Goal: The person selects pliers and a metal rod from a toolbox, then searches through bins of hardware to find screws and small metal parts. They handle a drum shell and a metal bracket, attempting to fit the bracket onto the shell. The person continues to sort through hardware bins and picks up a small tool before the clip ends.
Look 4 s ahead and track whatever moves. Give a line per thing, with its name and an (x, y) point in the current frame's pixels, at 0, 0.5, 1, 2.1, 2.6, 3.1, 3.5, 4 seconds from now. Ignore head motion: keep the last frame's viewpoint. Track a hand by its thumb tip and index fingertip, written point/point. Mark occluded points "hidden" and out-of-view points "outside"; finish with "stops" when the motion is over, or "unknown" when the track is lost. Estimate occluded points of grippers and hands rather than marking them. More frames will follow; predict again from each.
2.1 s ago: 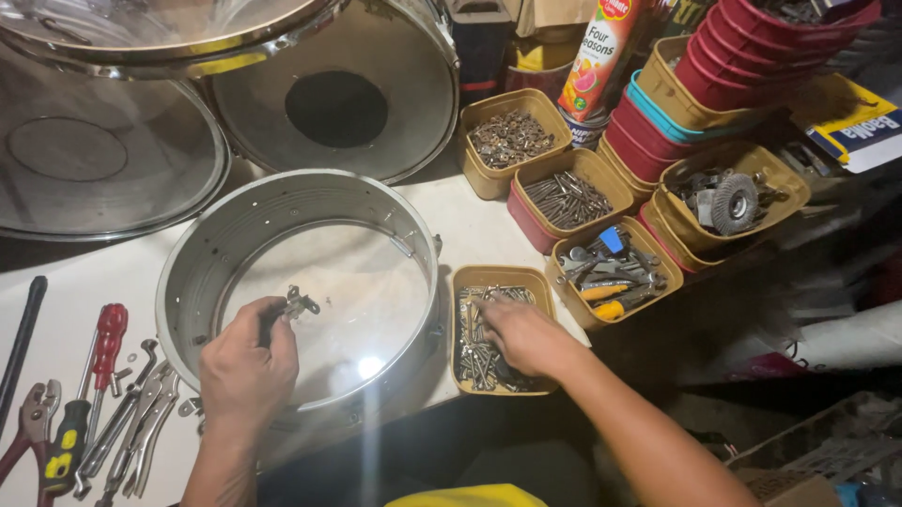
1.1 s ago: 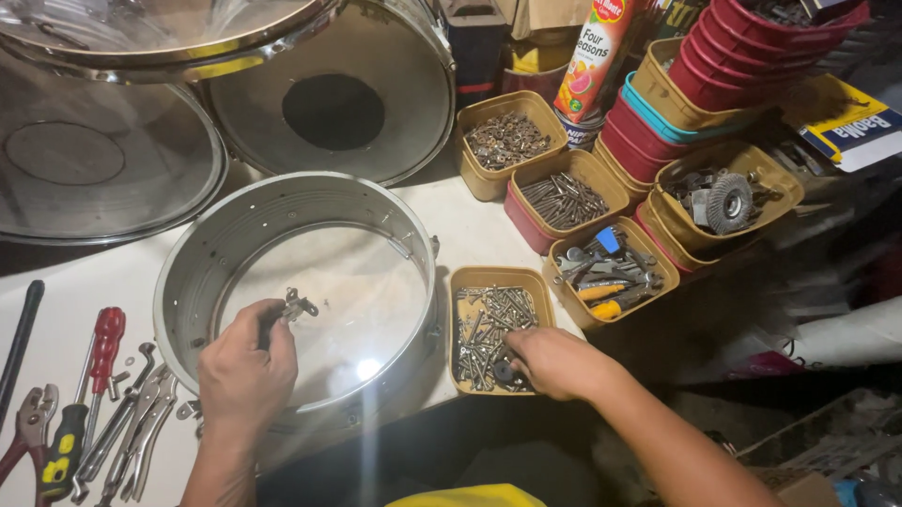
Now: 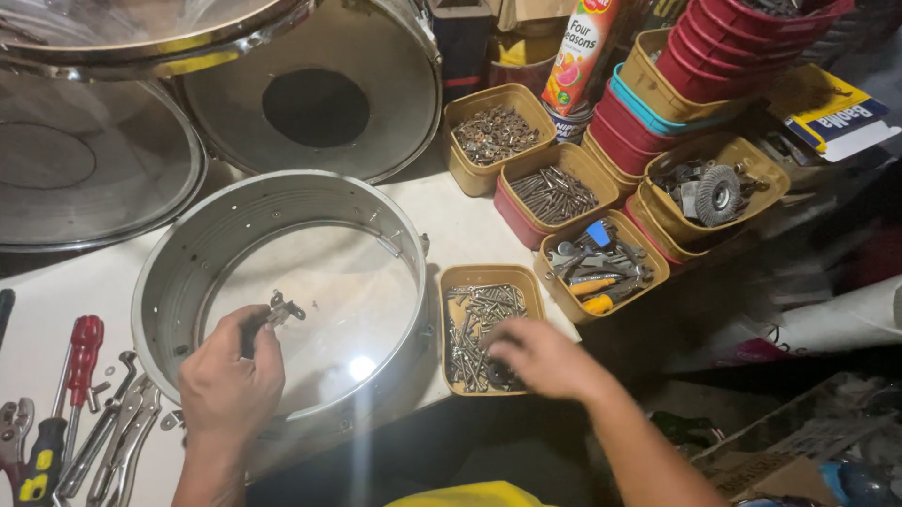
metal drum bracket: (276, 311) (277, 312) (277, 313) (250, 317) (303, 353) (308, 360) (313, 360) (373, 420)
small silver screw: hidden (511, 329) (510, 335) hidden hidden hidden hidden (394, 435)
left hand: (261, 331)/(260, 311) (262, 332)/(261, 311) (262, 333)/(263, 311) (226, 328)/(225, 303) (278, 379)/(293, 376) (277, 393)/(287, 389) (276, 394)/(292, 386) (356, 472)/(350, 460)
right hand: (491, 348)/(484, 346) (513, 332)/(510, 320) (512, 343)/(512, 329) (484, 317)/(491, 305) (486, 329)/(497, 318) (492, 317)/(492, 304) (480, 324)/(480, 313) (393, 455)/(405, 433)

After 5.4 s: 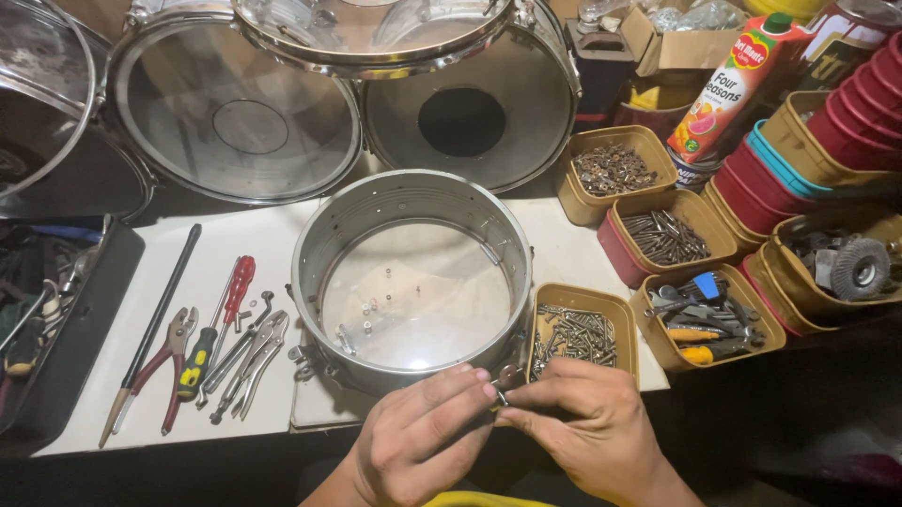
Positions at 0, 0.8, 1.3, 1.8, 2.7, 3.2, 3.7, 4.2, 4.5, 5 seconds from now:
metal drum bracket: (502, 380) (398, 314) (397, 309) (350, 322) hidden hidden (365, 433) (239, 403) (213, 388) (185, 341)
tan tub of shiny screws: (582, 341) (575, 351) (581, 344) (575, 293) stops
long dark metal rod: (152, 332) (152, 332) (152, 332) (152, 332) (152, 332) (108, 322) (97, 313) (86, 332) (86, 332) hidden
red-handled pliers: (173, 351) (173, 351) (173, 351) (173, 351) (173, 351) (141, 298) (123, 272) (117, 294) (117, 294) hidden
yellow and black screwdriver: (196, 362) (196, 362) (196, 362) (196, 362) (196, 362) (174, 295) (161, 268) (162, 294) stops
red screwdriver: (238, 286) (238, 286) (238, 286) (238, 286) (238, 286) (207, 247) (193, 226) (199, 235) stops
silver locking pliers: (255, 362) (255, 362) (255, 362) (255, 362) (255, 362) (229, 291) (213, 260) (209, 279) stops
slim metal socket wrench: (228, 359) (228, 359) (228, 359) (228, 359) (228, 359) (200, 291) (182, 257) (167, 289) (167, 289) hidden
left hand: (493, 423)/(486, 420) (383, 320)/(394, 308) (381, 315)/(394, 306) (350, 331)/(343, 317) (247, 363)/(204, 338) (219, 308)/(188, 294) (198, 281)/(161, 271) (229, 393)/(232, 386) (200, 368)/(208, 367) (205, 332)/(189, 321)
right hand: (498, 415)/(506, 405) (593, 352)/(608, 321) (560, 404)/(569, 393) (568, 356)/(582, 330) unknown

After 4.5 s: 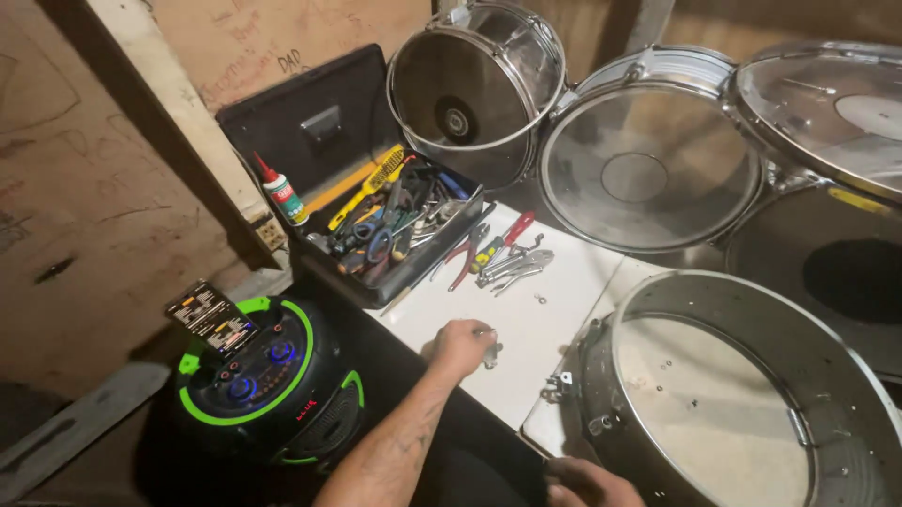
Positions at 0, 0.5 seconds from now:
metal drum bracket: (489, 352) (506, 309)
left hand: (495, 333)/(492, 333) (523, 312)/(515, 295)
right hand: (543, 487)/(546, 467) outside

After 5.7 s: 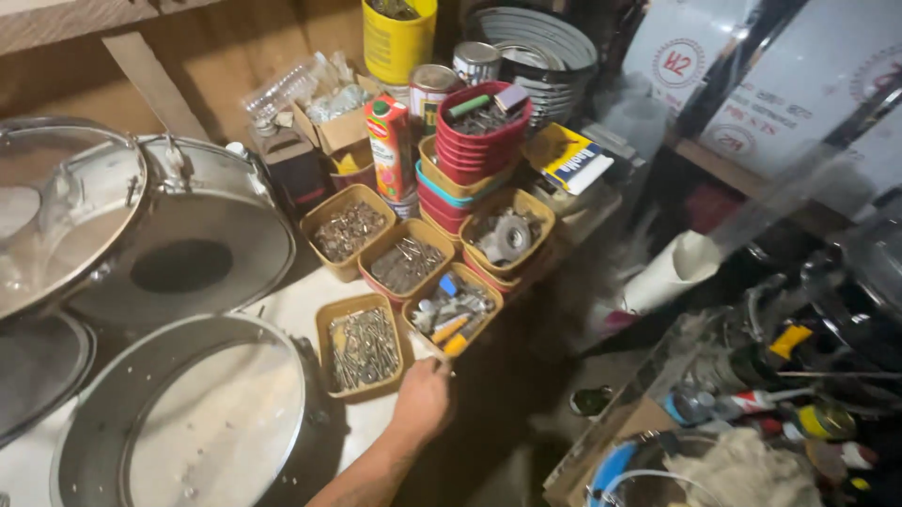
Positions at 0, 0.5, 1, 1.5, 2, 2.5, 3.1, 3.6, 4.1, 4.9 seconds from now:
thin orange-handled tool: (450, 330) (450, 330) (450, 330) (450, 330) (450, 330) (444, 324) (438, 318) (417, 281) (449, 250) (452, 251)
stubby yellow-handled tool: (455, 345) (455, 345) (455, 345) (455, 345) (455, 345) (448, 339) (439, 332) (435, 330) (436, 339) (435, 330)
bunch of small wrenches: (440, 308) (440, 308) (440, 308) (440, 308) (421, 328) (441, 311) (439, 321) (435, 309) (428, 300) (433, 301)
left hand: (443, 386)/(448, 369) (439, 373)/(443, 352) (468, 351)/(428, 304) (455, 340)/(452, 321) (479, 356)/(476, 333) (461, 341)/(438, 315) (440, 347)/(427, 319) (434, 348)/(428, 329) (431, 367)/(434, 350) (448, 355)/(433, 331)

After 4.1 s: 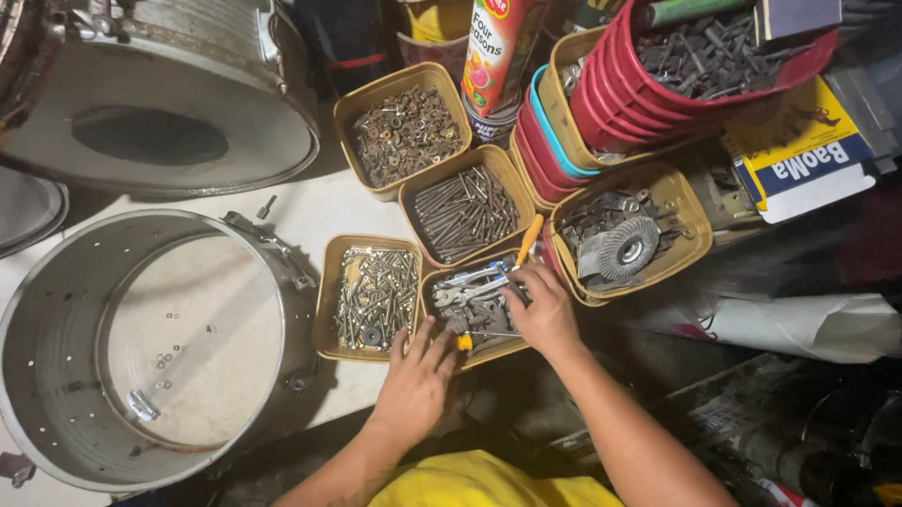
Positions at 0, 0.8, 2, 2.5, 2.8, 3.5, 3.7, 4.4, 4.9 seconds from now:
thin orange-handled tool: (528, 239) (532, 236) (451, 326) (467, 323) (477, 321) (498, 317) (493, 292) (345, 280) (345, 279)
T-shaped metal wrench: hidden hidden hidden (547, 331) (553, 345) (574, 361) (575, 361) (454, 337) (377, 332)
bunch of small wrenches: (474, 287) (479, 286) (472, 291) (494, 303) (500, 302) (515, 310) (517, 302) (383, 286) (367, 288)
left hand: (446, 378)/(458, 350) (470, 380)/(463, 342) (422, 344)/(426, 326) (463, 314)/(480, 282) (475, 312)/(481, 295) (481, 333)/(469, 326) (482, 328)/(483, 303) (382, 304)/(360, 319) (353, 304)/(338, 305)
right hand: (505, 288)/(510, 277) (505, 306)/(513, 260) (524, 331)/(521, 318) (570, 307)/(570, 298) (589, 323)/(586, 314) (619, 342)/(615, 334) (618, 344)/(615, 335) (442, 334)/(445, 324) (371, 346)/(373, 326)

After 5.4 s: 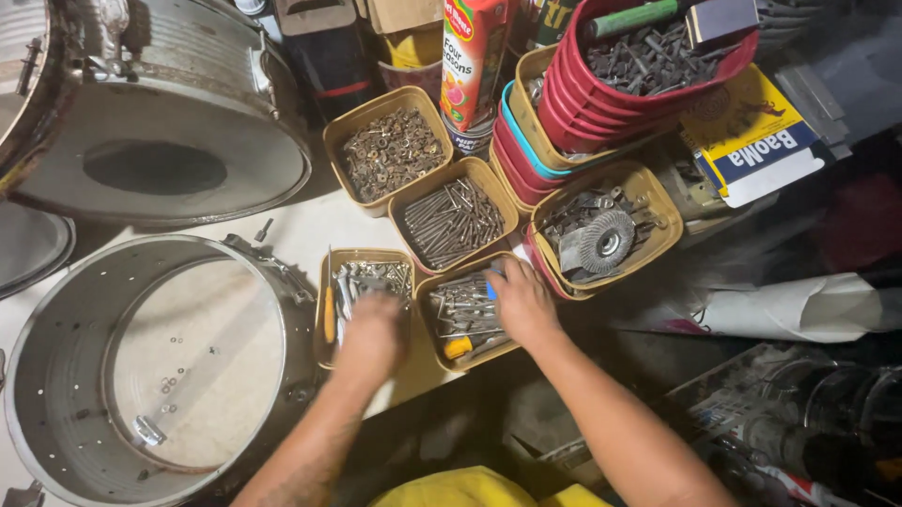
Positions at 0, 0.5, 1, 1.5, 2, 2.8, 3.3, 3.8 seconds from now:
stubby yellow-handled tool: (458, 346) (458, 346) (458, 346) (458, 346) (458, 346) (451, 314) (439, 310) (356, 332)
small blue plastic piece: (492, 287) (516, 300) (518, 316) (509, 318) hidden hidden (509, 312) hidden
left hand: (387, 323)/(399, 309) (513, 375)/(474, 332) (515, 359)/(480, 292) (487, 392)/(480, 345) (460, 421)/(463, 370) (446, 346)/(454, 328) (432, 334)/(424, 321) (371, 348)/(346, 350)
right hand: (498, 288)/(487, 276) (522, 311)/(522, 297) (527, 323)/(523, 314) (518, 322)/(510, 309) (474, 324)/(471, 310) (473, 323)/(472, 317) (511, 306)/(499, 300) (472, 339)/(477, 297)

